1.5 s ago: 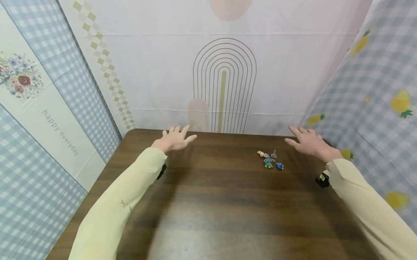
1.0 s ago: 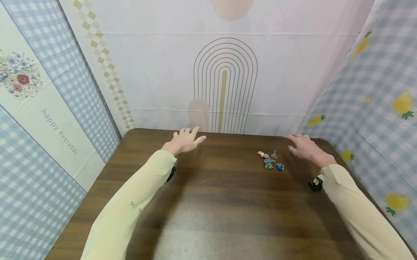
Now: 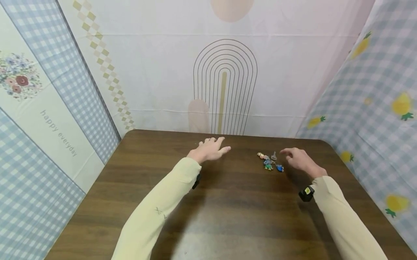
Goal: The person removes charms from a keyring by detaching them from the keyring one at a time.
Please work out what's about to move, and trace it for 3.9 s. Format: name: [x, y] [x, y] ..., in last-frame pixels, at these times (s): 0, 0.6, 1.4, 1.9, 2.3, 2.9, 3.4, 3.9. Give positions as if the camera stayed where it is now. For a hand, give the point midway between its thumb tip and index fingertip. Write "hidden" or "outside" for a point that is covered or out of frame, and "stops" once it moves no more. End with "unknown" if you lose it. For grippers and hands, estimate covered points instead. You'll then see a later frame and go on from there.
left hand: [229, 142] [243, 151] [267, 162] [270, 163] [271, 164] [273, 164] [273, 159] [272, 152]
right hand: [284, 154] [282, 158] [278, 159] [277, 163] [275, 164] [275, 162] [273, 155] [274, 148]

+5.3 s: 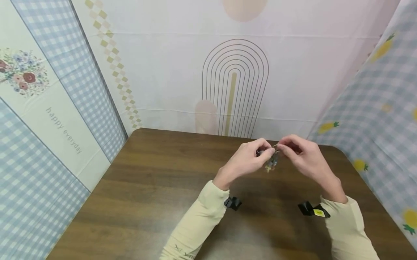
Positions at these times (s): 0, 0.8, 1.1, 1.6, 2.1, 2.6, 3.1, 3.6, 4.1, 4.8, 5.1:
keyring with figurine charms: [272, 160] [267, 165] [267, 165] [265, 163] [262, 169] [261, 168] [259, 165] [258, 166] [260, 167] [257, 168] [255, 171]
small blue charm: hidden [255, 157] [252, 160] [251, 159] [249, 159] [247, 158] [247, 158] [246, 162] stops
left hand: [273, 152] [268, 159] [267, 161] [266, 158] [265, 162] [263, 161] [260, 159] stops
right hand: [279, 148] [274, 152] [270, 152] [270, 150] [268, 152] [266, 154] [269, 153] [268, 153] [268, 153] [263, 155] [263, 155]

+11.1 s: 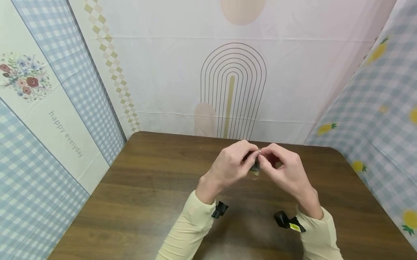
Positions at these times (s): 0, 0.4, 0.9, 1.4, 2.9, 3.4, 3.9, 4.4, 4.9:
left hand: [259, 154] [258, 152] [258, 150] [258, 150] [258, 153] [255, 151] [257, 152] [253, 149] [250, 147]

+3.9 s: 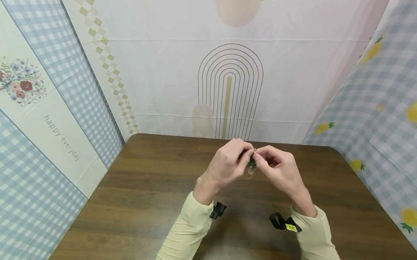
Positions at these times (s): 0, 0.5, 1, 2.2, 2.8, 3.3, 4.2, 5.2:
small blue charm: hidden hidden hidden hidden [205, 154] [198, 157] [186, 168] [185, 168]
left hand: [254, 152] [250, 148] [247, 147] [221, 142] [208, 145] [201, 150] [189, 161] [189, 153]

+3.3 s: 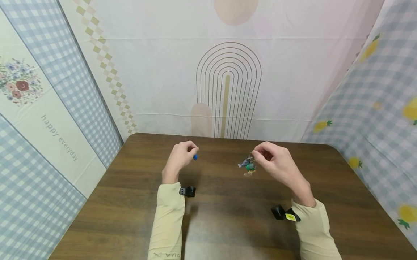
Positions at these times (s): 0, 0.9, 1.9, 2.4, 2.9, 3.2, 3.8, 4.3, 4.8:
small blue charm: [195, 157] [185, 167] stops
left hand: [200, 149] [188, 161] [188, 153] [189, 146] [199, 140] [211, 140] [229, 143] [239, 154] [247, 160]

